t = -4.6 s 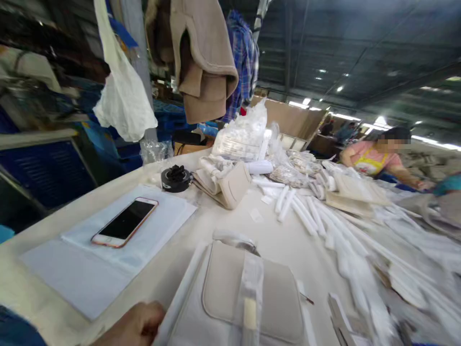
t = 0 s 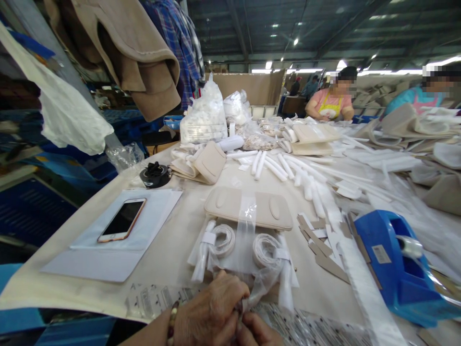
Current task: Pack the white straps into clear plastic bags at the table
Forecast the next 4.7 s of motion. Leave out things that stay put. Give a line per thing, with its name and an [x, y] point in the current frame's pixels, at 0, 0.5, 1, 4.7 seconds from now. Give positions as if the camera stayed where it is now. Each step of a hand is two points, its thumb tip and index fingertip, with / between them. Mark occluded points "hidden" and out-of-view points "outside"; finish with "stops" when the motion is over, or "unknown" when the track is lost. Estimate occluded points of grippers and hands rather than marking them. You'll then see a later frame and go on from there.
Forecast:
beige handbag with coiled white straps: [246, 238] [247, 238] [245, 236] [252, 211]
left hand: [227, 315]/[247, 308] [235, 307]/[248, 310] [229, 307]/[240, 317] unknown

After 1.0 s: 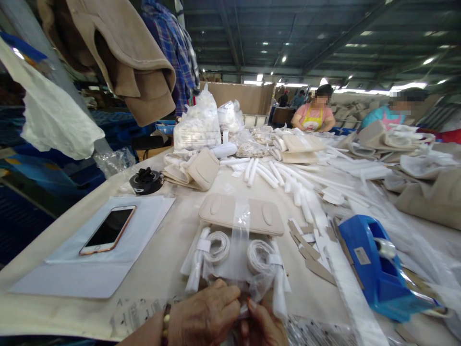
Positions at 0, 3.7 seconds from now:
beige handbag with coiled white straps: [239, 242] [246, 217]

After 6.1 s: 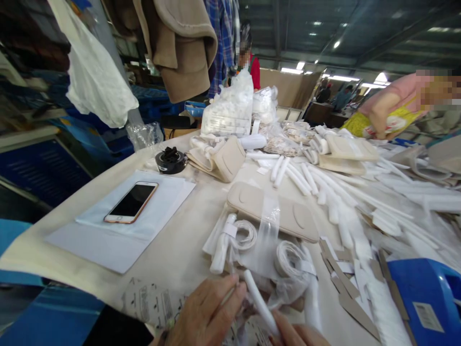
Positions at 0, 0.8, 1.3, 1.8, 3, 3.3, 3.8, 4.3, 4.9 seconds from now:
white foam tube: hidden [253, 288] [251, 291] [261, 298] [266, 290] [267, 289] [260, 288] [262, 291] [253, 279]
translucent plastic wrapping strip: hidden [238, 344] [234, 334] [235, 336] [237, 345] outside outside outside [237, 344]
left hand: [232, 310]/[245, 290] [239, 318]/[253, 292] [250, 292]/[249, 293] [246, 289]/[249, 294] [245, 286]/[247, 295] [247, 287]/[247, 295] [244, 287]/[243, 297] [248, 292]/[253, 286] [243, 284]/[242, 293]

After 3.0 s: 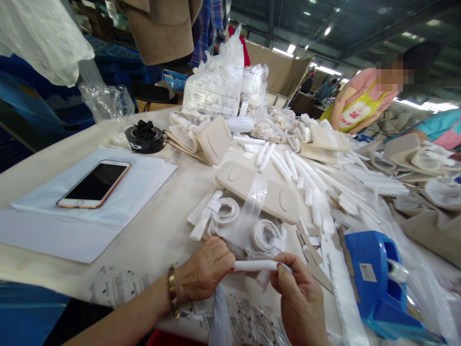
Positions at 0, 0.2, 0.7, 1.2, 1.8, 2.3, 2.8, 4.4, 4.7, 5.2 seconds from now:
white foam tube: [249, 266] [250, 265] [244, 265] [246, 268] [238, 257] [239, 254] [240, 260] [225, 264] [226, 264] [243, 261]
translucent plastic wrapping strip: [220, 317] [220, 321] [224, 331] [221, 323] [220, 316] [219, 320] [222, 316] [218, 300] [220, 301] [224, 315]
left hand: [229, 264]/[230, 272] [231, 265]/[231, 272] [229, 266]/[227, 274] [232, 270]/[237, 263] [227, 262]/[226, 270] [227, 263]/[233, 262] [228, 265]/[225, 271] [222, 252]/[218, 255] [220, 248]/[215, 255] [233, 266]/[236, 270]
right hand: [276, 264]/[272, 266] [276, 264]/[275, 264] [322, 257]/[326, 257] unknown

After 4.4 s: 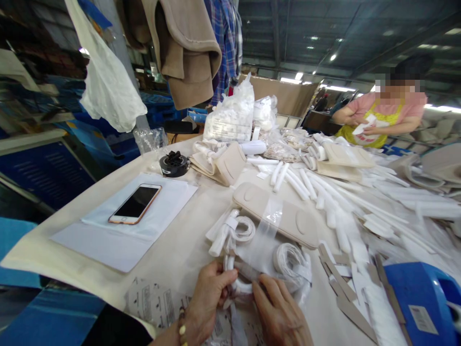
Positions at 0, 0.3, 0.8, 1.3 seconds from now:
white foam tube: [243, 286] [243, 287] [261, 285] [262, 285]
translucent plastic wrapping strip: [236, 325] [238, 327] [243, 345] [249, 345]
left hand: [239, 272]/[236, 276] [237, 268]/[233, 277] [250, 290]/[254, 296] [246, 294]/[250, 300]
right hand: [265, 299]/[250, 285] [266, 302]/[252, 285] [270, 328]/[253, 304] [269, 294]/[253, 303]

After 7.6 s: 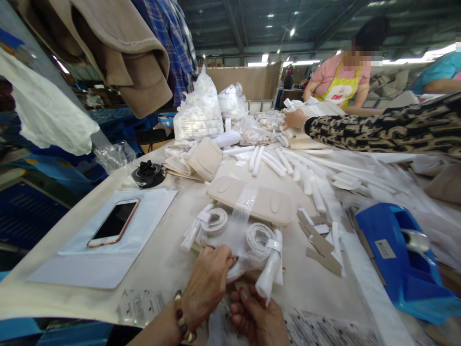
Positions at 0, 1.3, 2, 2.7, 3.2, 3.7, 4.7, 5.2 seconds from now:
translucent plastic wrapping strip: [219, 327] [219, 343] outside outside outside outside outside hidden
left hand: [228, 257]/[229, 269] [233, 275]/[240, 269] [237, 276]/[244, 273] [238, 279]/[247, 274] [237, 281]/[244, 280] [236, 280]/[243, 283] [232, 281]/[238, 288] [229, 273]/[238, 279]
right hand: [240, 285]/[238, 286] [244, 275]/[240, 282] [245, 275]/[242, 277] [247, 266]/[241, 272] [243, 272]/[240, 278] [243, 269]/[242, 278] [244, 272]/[242, 281] unknown

